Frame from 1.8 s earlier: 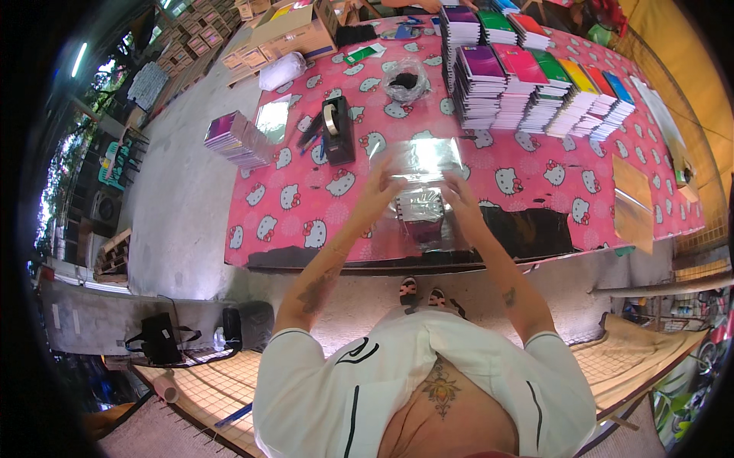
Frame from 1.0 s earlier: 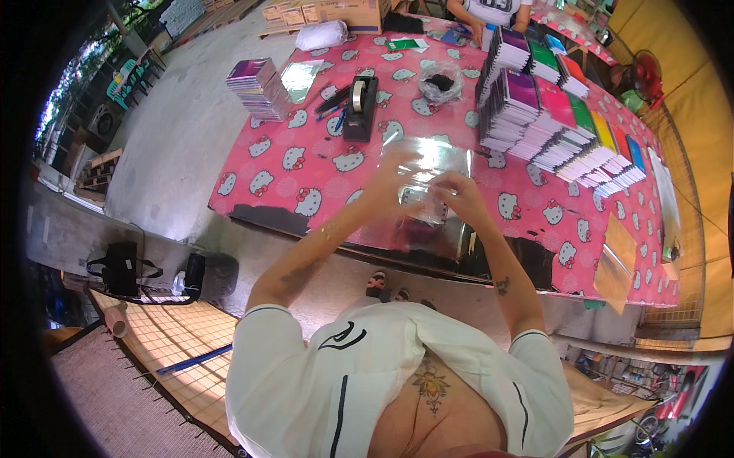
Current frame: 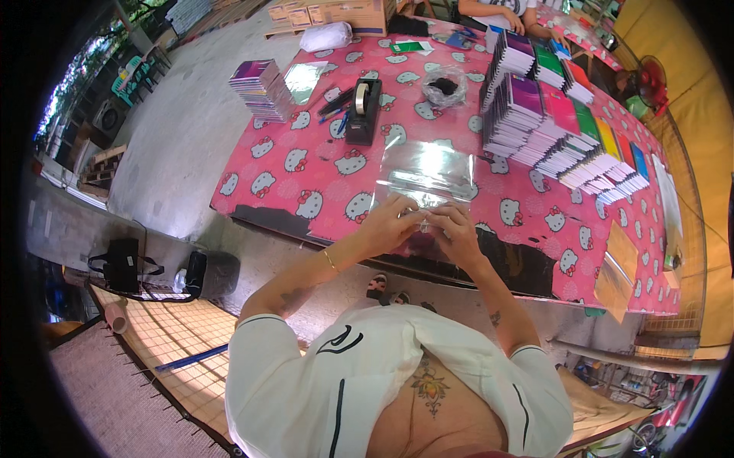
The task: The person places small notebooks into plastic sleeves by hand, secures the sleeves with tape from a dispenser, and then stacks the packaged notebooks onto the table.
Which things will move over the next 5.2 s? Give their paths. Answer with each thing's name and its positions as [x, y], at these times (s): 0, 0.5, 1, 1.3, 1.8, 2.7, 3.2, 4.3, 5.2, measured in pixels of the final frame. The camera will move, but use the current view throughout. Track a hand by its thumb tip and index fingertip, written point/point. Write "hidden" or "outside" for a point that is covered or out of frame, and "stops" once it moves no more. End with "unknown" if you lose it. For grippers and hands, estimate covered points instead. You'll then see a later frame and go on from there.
plastic-wrapped purple notebook pack: [424, 232] [431, 223] [423, 214] [425, 214] [427, 215] [265, 53] [253, 56] [348, 31] [348, 31]
red notebook: hidden hidden hidden hidden hidden hidden [624, 139] [648, 201] [559, 266]
green notebook: hidden hidden hidden hidden hidden hidden [585, 120] [585, 120] [576, 238]
pink notebook: hidden hidden hidden hidden hidden hidden [558, 106] [558, 106] [598, 217]
left hand: [417, 229]/[425, 213] [429, 207]/[427, 196] [348, 120]/[342, 115] [354, 122]/[354, 123] [423, 195]/[421, 183] [269, 73]/[262, 78] [231, 61]/[236, 73] [636, 189]/[640, 185] [589, 189]/[580, 180]
right hand: [431, 230]/[429, 216] [435, 212]/[443, 191] [433, 217]/[439, 202] [435, 217]/[441, 202] [434, 216]/[442, 198] [434, 201]/[443, 177] [478, 223]/[484, 214] [576, 254]/[576, 250] [581, 231]/[583, 224]

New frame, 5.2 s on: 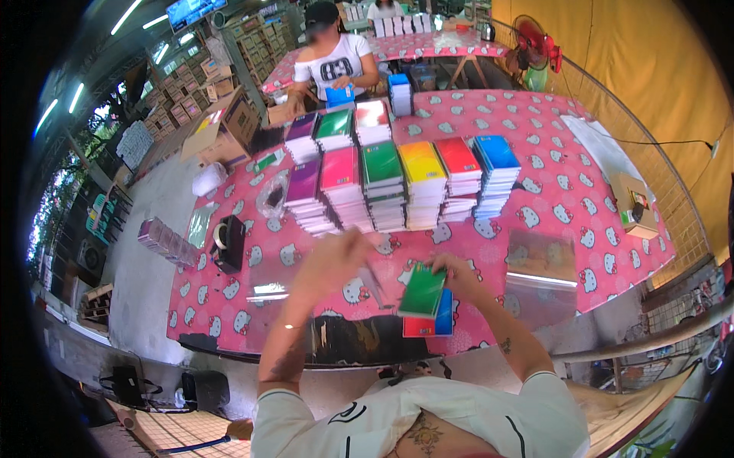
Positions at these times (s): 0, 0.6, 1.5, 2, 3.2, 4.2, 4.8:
bundle of small colored notebooks: [436, 317] [436, 317] [436, 317] [422, 312] [404, 319] [371, 326] [378, 328]
green notebook: [422, 291] [429, 311] hidden hidden hidden hidden hidden
pink notebook: [372, 281] [399, 329] [399, 329] hidden hidden hidden hidden
yellow notebook: [421, 161] [413, 160] [419, 307] hidden hidden hidden hidden
pink notebook: [339, 167] [339, 167] [329, 169] [419, 306] hidden hidden hidden
left hand: [369, 249]/[364, 242] [413, 185]/[419, 172] [334, 194]/[330, 175] [412, 332]/[413, 311] [390, 313]/[389, 306] [380, 344]/[361, 305] [378, 347]/[360, 302]
right hand: [437, 276]/[431, 269] [453, 175]/[446, 156] [383, 188]/[371, 172] [442, 294]/[445, 284] [407, 304]/[409, 296] [368, 342]/[391, 301] [372, 344]/[386, 309]

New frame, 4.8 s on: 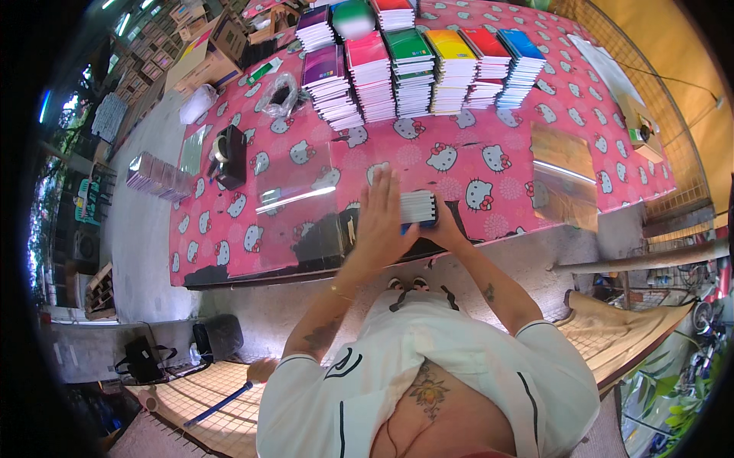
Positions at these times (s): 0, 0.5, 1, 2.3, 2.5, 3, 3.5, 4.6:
bundle of small colored notebooks: [417, 210] [371, 212] [296, 197] [295, 200] [295, 200] [295, 200] [293, 198] [315, 190]
left hand: [418, 232]/[399, 179] [369, 211]/[353, 200] [287, 188]/[280, 201] [282, 257]/[283, 251] [281, 255]/[282, 252] [259, 220]/[261, 218] [264, 172]/[264, 166] [298, 184]/[296, 180]
right hand: [408, 232]/[420, 192] [382, 218]/[388, 185] [307, 189]/[321, 189] [323, 242]/[325, 233] [319, 243]/[322, 235] [317, 200]/[322, 196] [286, 235]/[283, 211] [295, 229]/[289, 207]

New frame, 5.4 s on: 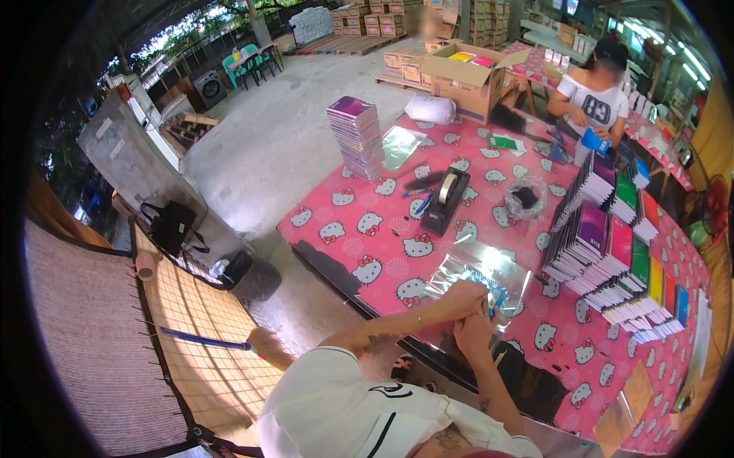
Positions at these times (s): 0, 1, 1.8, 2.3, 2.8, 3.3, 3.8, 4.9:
bundle of small colored notebooks: [486, 301] [475, 291] [473, 293] [476, 292] [479, 290] [474, 288] [478, 303] [472, 299]
left hand: [483, 301]/[484, 295] [427, 232]/[414, 213] [421, 229]/[420, 231] [452, 211]/[455, 214] [482, 291]/[466, 289] [467, 308]/[469, 296] [446, 256]/[447, 243] [473, 265]/[488, 259]
right hand: [460, 316]/[472, 296] [475, 314]/[485, 299] [477, 316]/[486, 301] [475, 315]/[484, 303] [475, 313]/[484, 302] [481, 296]/[490, 283] [509, 297]/[512, 286] [471, 300]/[487, 288]

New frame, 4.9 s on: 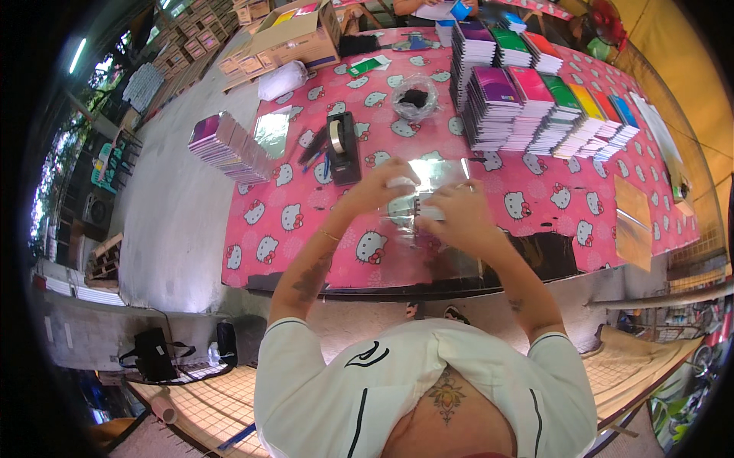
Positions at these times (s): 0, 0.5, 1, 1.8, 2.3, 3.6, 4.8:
bundle of small colored notebooks: [427, 218] [434, 222] [435, 218] [437, 223] [435, 221] [436, 220] [451, 221]
clear plastic sleeve: [424, 206] [433, 210] [435, 205] [437, 212] [435, 212] [436, 212] [451, 210]
left hand: [405, 188]/[416, 173] [416, 195]/[425, 191] [427, 186]/[421, 169] [427, 224]/[430, 200] [435, 205]/[433, 181] [434, 200]/[428, 182] [419, 194]/[417, 185]
right hand: [427, 219]/[433, 199] [444, 237]/[444, 213] [445, 206]/[447, 183] [446, 224]/[440, 203] [443, 208]/[444, 186] [445, 206]/[455, 185] [467, 206]/[463, 192]

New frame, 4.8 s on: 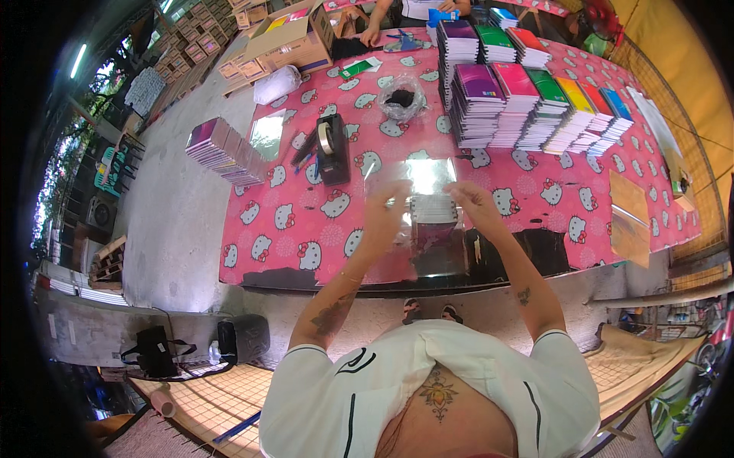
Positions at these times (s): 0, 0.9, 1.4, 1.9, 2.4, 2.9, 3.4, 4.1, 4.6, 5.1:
bundle of small colored notebooks: [434, 218] [427, 216] [435, 219] [431, 222] [432, 225] [431, 224] [432, 233] [430, 224] stops
clear plastic sleeve: [432, 207] [417, 207] [434, 207] [431, 211] [432, 214] [431, 213] [432, 223] [429, 215] stops
left hand: [400, 192]/[398, 183] [363, 188]/[366, 182] [405, 199]/[415, 193] [421, 197]/[429, 191] [436, 198]/[432, 158] [425, 204]/[428, 191] [420, 223]/[422, 210] [382, 174]/[376, 166] [323, 179]/[325, 179] [430, 201]/[425, 188]
right hand: [448, 203]/[445, 189] [411, 215]/[418, 200] [450, 224]/[464, 194] [453, 208]/[448, 197] [431, 211]/[439, 180] [435, 196]/[434, 172] [433, 226]/[433, 200] [437, 206]/[437, 188] stops

